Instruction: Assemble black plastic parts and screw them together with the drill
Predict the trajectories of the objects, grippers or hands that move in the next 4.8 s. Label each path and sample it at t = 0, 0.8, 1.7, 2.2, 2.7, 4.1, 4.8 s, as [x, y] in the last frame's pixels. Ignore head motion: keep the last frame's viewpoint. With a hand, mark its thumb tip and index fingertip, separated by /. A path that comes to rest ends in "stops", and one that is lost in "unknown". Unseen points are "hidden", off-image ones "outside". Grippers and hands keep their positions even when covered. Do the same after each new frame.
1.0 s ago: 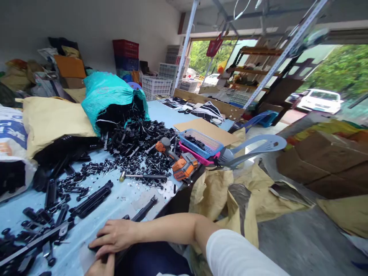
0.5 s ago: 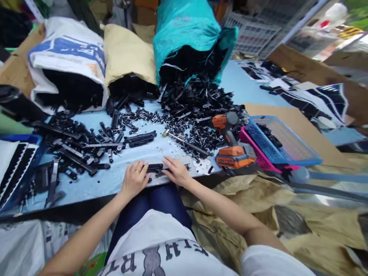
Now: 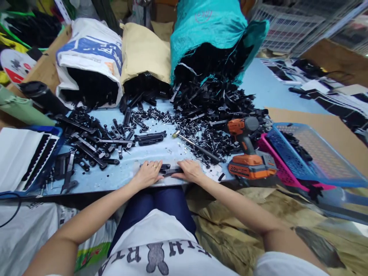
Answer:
black plastic hinged assembly: [167, 170] [170, 160] [150, 142] stops
black plastic channel piece: hidden hidden [150, 124] [154, 170] [159, 165] [160, 154] [152, 150]
black plastic lever arm: hidden hidden hidden [131, 151] [148, 163] [152, 161] [146, 151]
left hand: [163, 175]/[162, 163] [173, 173]/[169, 154] [90, 118]/[86, 117] [131, 145]/[133, 147] [152, 164]/[152, 156] [151, 164]/[155, 162] [144, 159]/[144, 148]
right hand: [172, 175]/[177, 166] [164, 136]/[163, 130] [148, 113]/[146, 104] [153, 177]/[147, 168] [158, 159]/[155, 149] [159, 164]/[160, 146] [151, 161]/[152, 143]

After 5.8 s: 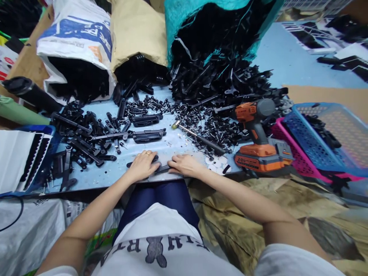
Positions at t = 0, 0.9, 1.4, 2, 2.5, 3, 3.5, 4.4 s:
black plastic channel piece: [147, 160] [158, 162] [158, 162] [158, 162] [154, 161] [156, 162] [163, 163] [178, 204]
black plastic forked bar: [164, 169] [174, 167] [183, 166] [183, 166] [183, 166] [171, 166] [185, 164] [195, 201]
left hand: [159, 165]/[158, 155] [177, 120]/[180, 117] [177, 119]/[179, 120] [136, 158]/[140, 158] [137, 160]/[142, 159] [145, 163]/[147, 159] [169, 170]/[166, 159] [173, 194]/[174, 182]
right hand: [170, 173]/[171, 166] [180, 168]/[180, 160] [199, 116]/[197, 114] [190, 139]/[187, 138] [172, 159]/[171, 159] [171, 161]/[168, 163] [171, 170]/[167, 160] [161, 172]/[156, 167]

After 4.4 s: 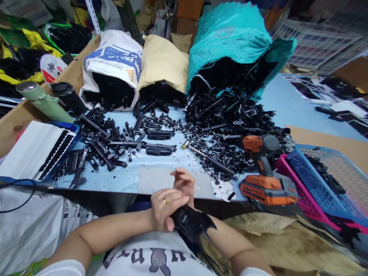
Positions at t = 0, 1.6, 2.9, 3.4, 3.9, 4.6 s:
black plastic channel piece: [187, 221] [156, 151] stops
black plastic channel piece: hidden [167, 166] [171, 169] [166, 174] [168, 171] [155, 176]
black plastic lever arm: hidden hidden [165, 168] [156, 176] [158, 185] [155, 183]
right hand: [172, 186]/[167, 179] [166, 172]/[167, 163] [172, 174]/[171, 160] [191, 142]/[189, 136] unknown

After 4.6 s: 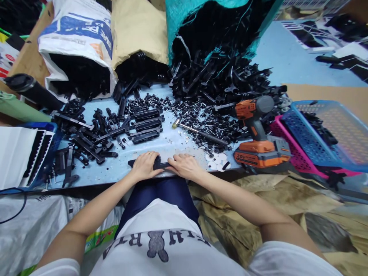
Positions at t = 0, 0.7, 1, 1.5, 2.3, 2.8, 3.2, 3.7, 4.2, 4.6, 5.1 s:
black plastic channel piece: [147, 161] [151, 156] [151, 156] [151, 156] [150, 158] [158, 155] [174, 209] [152, 147] [144, 145] stops
black plastic forked bar: [165, 165] [170, 161] [178, 159] [178, 159] [176, 159] [169, 157] [193, 222] hidden hidden hidden hidden
black plastic channel piece: hidden hidden hidden hidden hidden hidden hidden hidden [136, 93] [142, 115] [166, 152]
left hand: [164, 170]/[160, 156] [145, 105]/[149, 101] [147, 98]/[149, 99] [130, 157]/[132, 153] [141, 162]/[143, 155] [159, 165]/[156, 156] [169, 187]/[168, 181] [153, 153]/[155, 145] [100, 108]/[97, 107] [122, 102]/[116, 101] unknown
right hand: [167, 167]/[171, 163] [171, 162]/[174, 155] [175, 111]/[174, 110] [168, 120]/[169, 118] [164, 158]/[162, 157] [168, 164]/[171, 154] [169, 191]/[163, 192] [138, 101]/[140, 99] [136, 92]/[140, 93] [146, 122]/[148, 121] [165, 160]/[166, 153]

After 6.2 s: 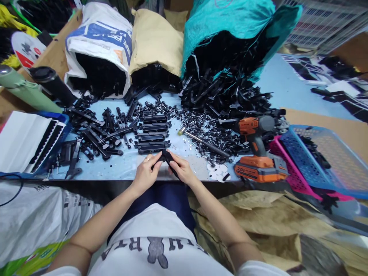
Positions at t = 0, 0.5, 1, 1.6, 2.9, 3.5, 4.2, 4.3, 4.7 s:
black plastic channel piece: [169, 159] [153, 154] [154, 166] [152, 162] [166, 163] [166, 163] [162, 164] stops
black plastic lever arm: [161, 158] [149, 153] [150, 175] hidden [157, 172] stops
black plastic forked bar: hidden hidden [108, 123] [179, 171] [181, 170] [182, 171] [182, 171] [182, 171] [174, 171]
left hand: [161, 162]/[164, 152] [149, 158]/[149, 149] [145, 170]/[141, 160] [161, 166]/[164, 160] [191, 133]/[192, 131] [181, 132]/[178, 131] [150, 161]/[149, 161] [150, 162]/[149, 161] [150, 165]/[152, 157]
right hand: [169, 163]/[164, 151] [156, 159]/[154, 146] [123, 126]/[121, 122] [187, 169]/[184, 165] [189, 171]/[188, 164] [202, 123]/[201, 122] [180, 162]/[179, 162] [180, 162]/[179, 163] [175, 166]/[172, 166]

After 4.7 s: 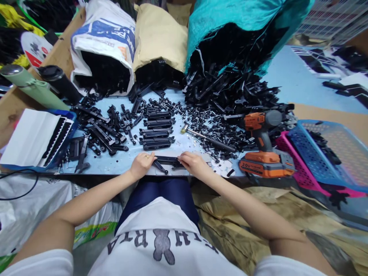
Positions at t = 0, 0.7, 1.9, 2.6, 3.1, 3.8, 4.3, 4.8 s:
orange and gray cordless drill: [265, 143] [265, 143] [265, 143] [265, 143] [262, 146] [262, 145] [214, 120] [163, 92]
black plastic channel piece: [167, 159] [175, 160] [170, 162] [185, 183] [155, 155] stops
black plastic forked bar: [179, 166] [185, 164] [199, 160] [196, 180] hidden hidden hidden hidden
left hand: [155, 160]/[156, 153] [177, 168]/[174, 158] [167, 154]/[159, 159] [180, 195]/[180, 166] [177, 130]/[167, 121] stops
right hand: [180, 161]/[177, 161] [183, 169]/[179, 157] [168, 172]/[173, 160] [192, 161]/[193, 150] [244, 132]/[248, 132] [240, 133]/[247, 133] unknown

